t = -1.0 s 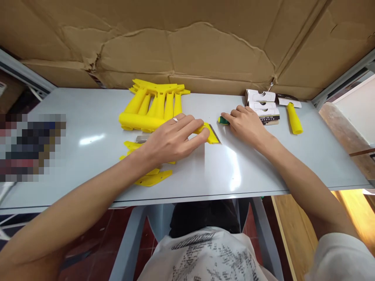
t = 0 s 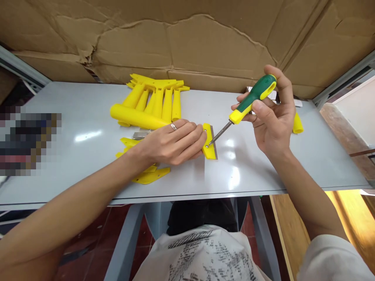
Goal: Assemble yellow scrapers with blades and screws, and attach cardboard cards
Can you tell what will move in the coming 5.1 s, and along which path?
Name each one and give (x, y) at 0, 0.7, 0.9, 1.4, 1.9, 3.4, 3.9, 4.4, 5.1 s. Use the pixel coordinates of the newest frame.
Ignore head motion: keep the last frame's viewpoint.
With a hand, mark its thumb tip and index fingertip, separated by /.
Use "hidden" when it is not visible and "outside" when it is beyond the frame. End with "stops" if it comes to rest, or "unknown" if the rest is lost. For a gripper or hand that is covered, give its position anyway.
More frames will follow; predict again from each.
yellow scraper with blade: (161, 124) (165, 128) (165, 127) (165, 127) (162, 126) (161, 124) (157, 126) (151, 125) (151, 127)
green and yellow screwdriver: (243, 109) (244, 112) (241, 114) (241, 114) (226, 98) hidden hidden (217, 69) (219, 76)
left hand: (202, 146)/(202, 142) (205, 143)/(207, 147) (203, 143)/(205, 144) (205, 140)/(204, 139) (207, 144)/(203, 138) (198, 135)/(207, 127) (199, 136)/(204, 131) (192, 129)/(199, 127) (194, 133)/(203, 131)
right hand: (254, 98)/(263, 68) (250, 101)/(264, 71) (247, 104)/(260, 72) (245, 109)/(264, 73) (220, 95)/(231, 47) unknown

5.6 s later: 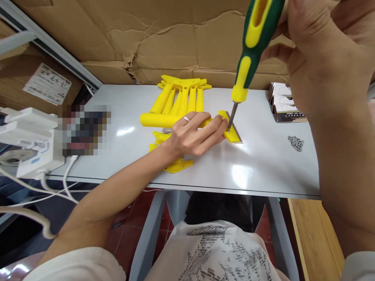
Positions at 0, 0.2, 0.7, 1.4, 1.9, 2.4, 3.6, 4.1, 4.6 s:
yellow scraper with blade: (180, 121) (181, 121) (181, 121) (185, 120) (186, 120) (186, 120) (185, 124) (183, 123) (177, 113)
green and yellow screwdriver: (250, 71) (249, 72) (247, 75) hidden hidden hidden hidden hidden (261, 103)
left hand: (218, 128)/(226, 128) (218, 129)/(226, 129) (219, 128)/(225, 128) (223, 132)/(228, 128) (224, 130)/(226, 130) (223, 127)/(224, 129) (225, 132)/(226, 130) (222, 129)/(225, 128) (208, 115)/(224, 108)

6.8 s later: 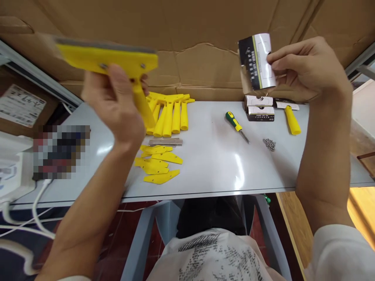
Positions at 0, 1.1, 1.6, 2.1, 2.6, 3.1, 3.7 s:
yellow scraper with blade: hidden (177, 101) (183, 98) (196, 107) (213, 120) (227, 139) hidden
black and white cardboard card: hidden (210, 115) (219, 105) (218, 115) (209, 127) (210, 120) hidden

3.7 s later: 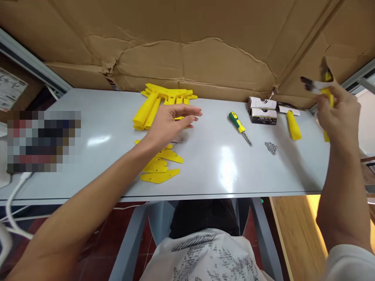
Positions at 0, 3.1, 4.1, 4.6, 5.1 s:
yellow scraper with blade: hidden (286, 116) (296, 127) stops
black and white cardboard card: hidden (296, 104) (295, 113) stops
yellow scraper handle: hidden (146, 111) (165, 85) (164, 88) (202, 123)
metal scraper blade: hidden hidden (165, 140) (167, 137) (249, 132)
left hand: (199, 117)/(202, 112) (166, 99)/(150, 101) (166, 93)/(163, 81) (170, 96)/(164, 85) (196, 126)/(197, 118)

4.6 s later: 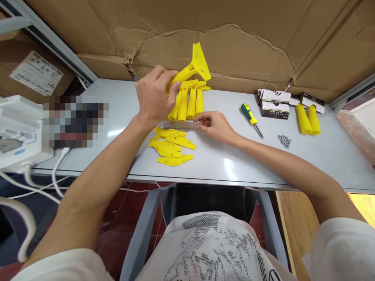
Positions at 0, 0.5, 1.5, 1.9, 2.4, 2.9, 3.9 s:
yellow scraper handle: (183, 75) (217, 112) (217, 114) (220, 111) (218, 114) (220, 105) (223, 110)
metal scraper blade: (183, 124) (265, 119) (268, 123) (255, 122) (252, 128) (258, 111) (254, 108)
left hand: (189, 83)/(183, 73) (212, 114)/(212, 107) (210, 117)/(212, 111) (210, 116)/(215, 107) (209, 119)/(215, 108) (210, 111)/(218, 99) (216, 115)/(220, 105)
right hand: (197, 129)/(194, 125) (270, 98)/(270, 102) (272, 100)/(276, 111) (254, 121)/(266, 103) (250, 124)/(257, 107) (264, 112)/(267, 108) (250, 123)/(254, 118)

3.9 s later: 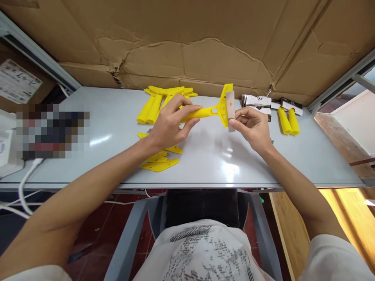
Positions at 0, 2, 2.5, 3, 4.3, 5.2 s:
yellow scraper handle: (202, 113) (204, 144) (208, 154) (208, 155) (207, 155) (199, 155)
metal scraper blade: (231, 111) (225, 131) (218, 130) (220, 130) (222, 130) hidden
yellow clamp plate: hidden (168, 146) (176, 147) (193, 119) (218, 131) (218, 136)
left hand: (198, 119)/(202, 109) (186, 127)/(189, 127) (192, 146)/(186, 141) (193, 113)/(185, 108) (218, 142)/(212, 129) (213, 146)/(213, 132)
right hand: (229, 125)/(234, 120) (226, 134)/(221, 137) (224, 133)/(215, 136) (227, 121)/(218, 122) (223, 132)/(220, 131) (219, 136)/(220, 135)

